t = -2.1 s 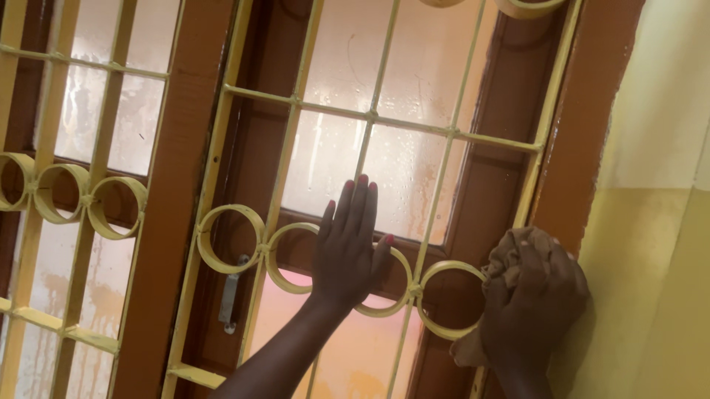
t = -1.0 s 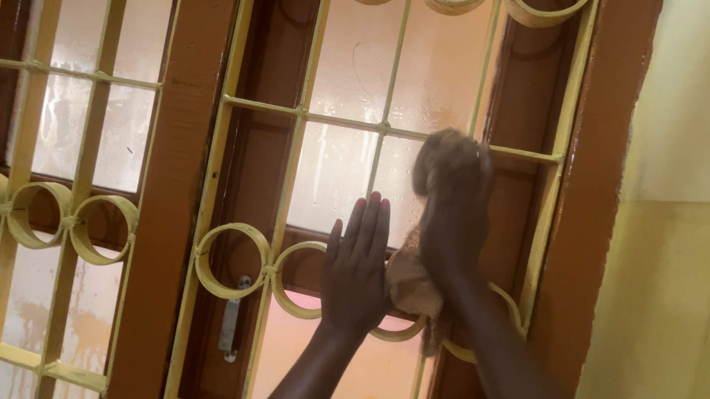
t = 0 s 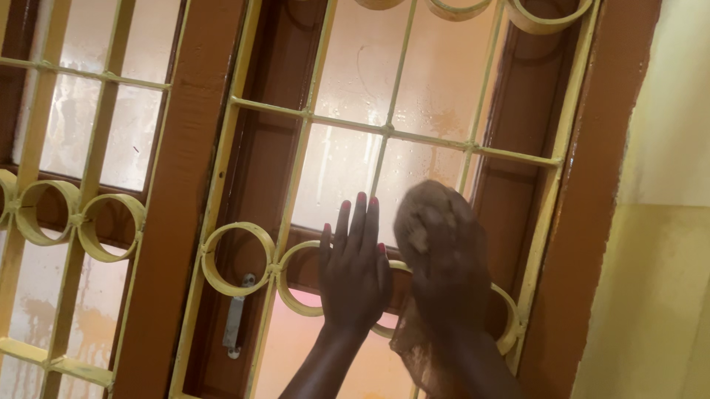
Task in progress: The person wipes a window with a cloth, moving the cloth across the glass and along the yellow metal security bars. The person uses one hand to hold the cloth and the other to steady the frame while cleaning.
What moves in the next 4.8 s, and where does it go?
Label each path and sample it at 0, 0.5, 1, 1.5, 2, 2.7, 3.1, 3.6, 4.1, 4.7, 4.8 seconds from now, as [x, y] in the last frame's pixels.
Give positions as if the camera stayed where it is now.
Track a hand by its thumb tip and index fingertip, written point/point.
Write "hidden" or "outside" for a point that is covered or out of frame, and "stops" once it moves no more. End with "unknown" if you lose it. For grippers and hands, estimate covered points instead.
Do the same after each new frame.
brown cleaning cloth: [424, 233] [406, 284] [361, 252] [356, 190] [348, 210] [318, 258] [255, 176] [259, 219] [238, 214] [222, 206] [219, 206]
left hand: [379, 247]/[370, 201] [311, 221]/[300, 174] [296, 222]/[288, 176] [292, 226]/[286, 178] [289, 227]/[284, 177] [281, 222]/[271, 172] [230, 162]/[214, 113] [225, 179]/[211, 128] [192, 204]/[183, 157] [181, 202]/[172, 161] [181, 202]/[172, 161]
right hand: [420, 246]/[422, 216] [397, 286]/[388, 260] [362, 258]/[361, 234] [354, 213]/[350, 171] [357, 179]/[348, 142] [318, 221]/[316, 199] [279, 142]/[263, 103] [259, 234]/[253, 191] [225, 234]/[217, 216] [222, 226]/[214, 204] [220, 231]/[209, 201]

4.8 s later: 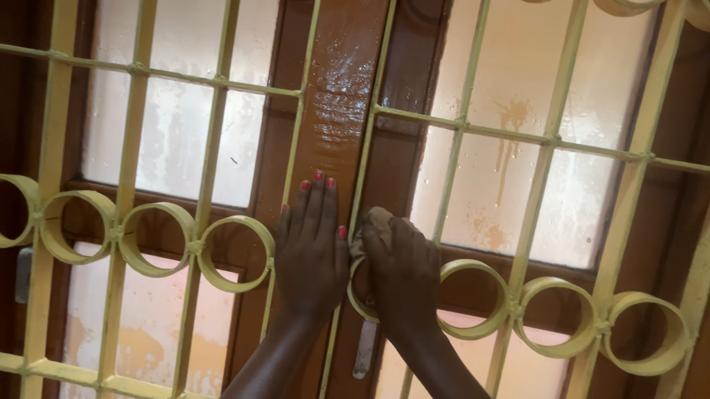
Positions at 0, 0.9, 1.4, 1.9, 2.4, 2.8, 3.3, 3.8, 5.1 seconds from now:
brown cleaning cloth: [377, 229] [411, 291] [479, 270] [498, 298] [474, 255] [490, 273] [513, 286] [509, 264] [561, 321]
left hand: [340, 228]/[328, 182] [344, 233]/[327, 184] [426, 266]/[413, 216] [433, 274]/[428, 228] [433, 275]/[426, 229] [432, 275]/[425, 231] [430, 281]/[420, 234] [429, 282]/[416, 235] [532, 290]/[519, 239]
right hand: [377, 256]/[369, 225] [415, 304]/[407, 280] [482, 309]/[498, 261] [486, 299]/[503, 275] [478, 287]/[469, 245] [488, 309]/[489, 267] [511, 288]/[523, 262] [500, 298]/[503, 272] [549, 335]/[554, 313]

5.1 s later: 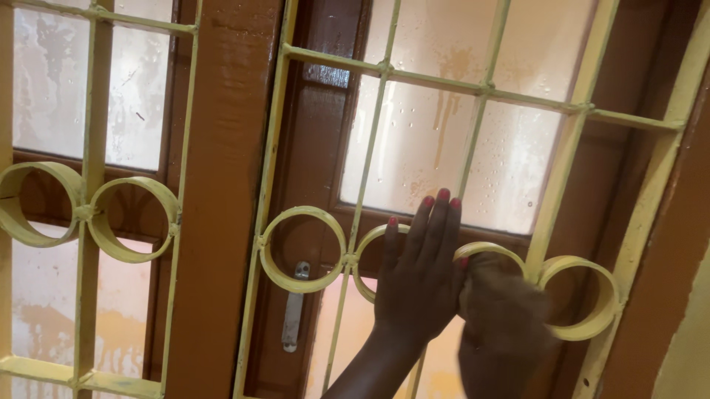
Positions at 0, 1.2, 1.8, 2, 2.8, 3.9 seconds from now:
brown cleaning cloth: [488, 288] [601, 308] [571, 277] [564, 312] [664, 267] outside
left hand: [463, 257]/[450, 202] [464, 260]/[457, 209] [528, 273]/[529, 228] [521, 273]/[525, 226] [565, 298]/[557, 245] outside/[478, 350]
right hand: [476, 304]/[481, 281] [592, 318]/[607, 281] [543, 292]/[565, 263] [532, 337]/[543, 317] [637, 283]/[667, 259] outside

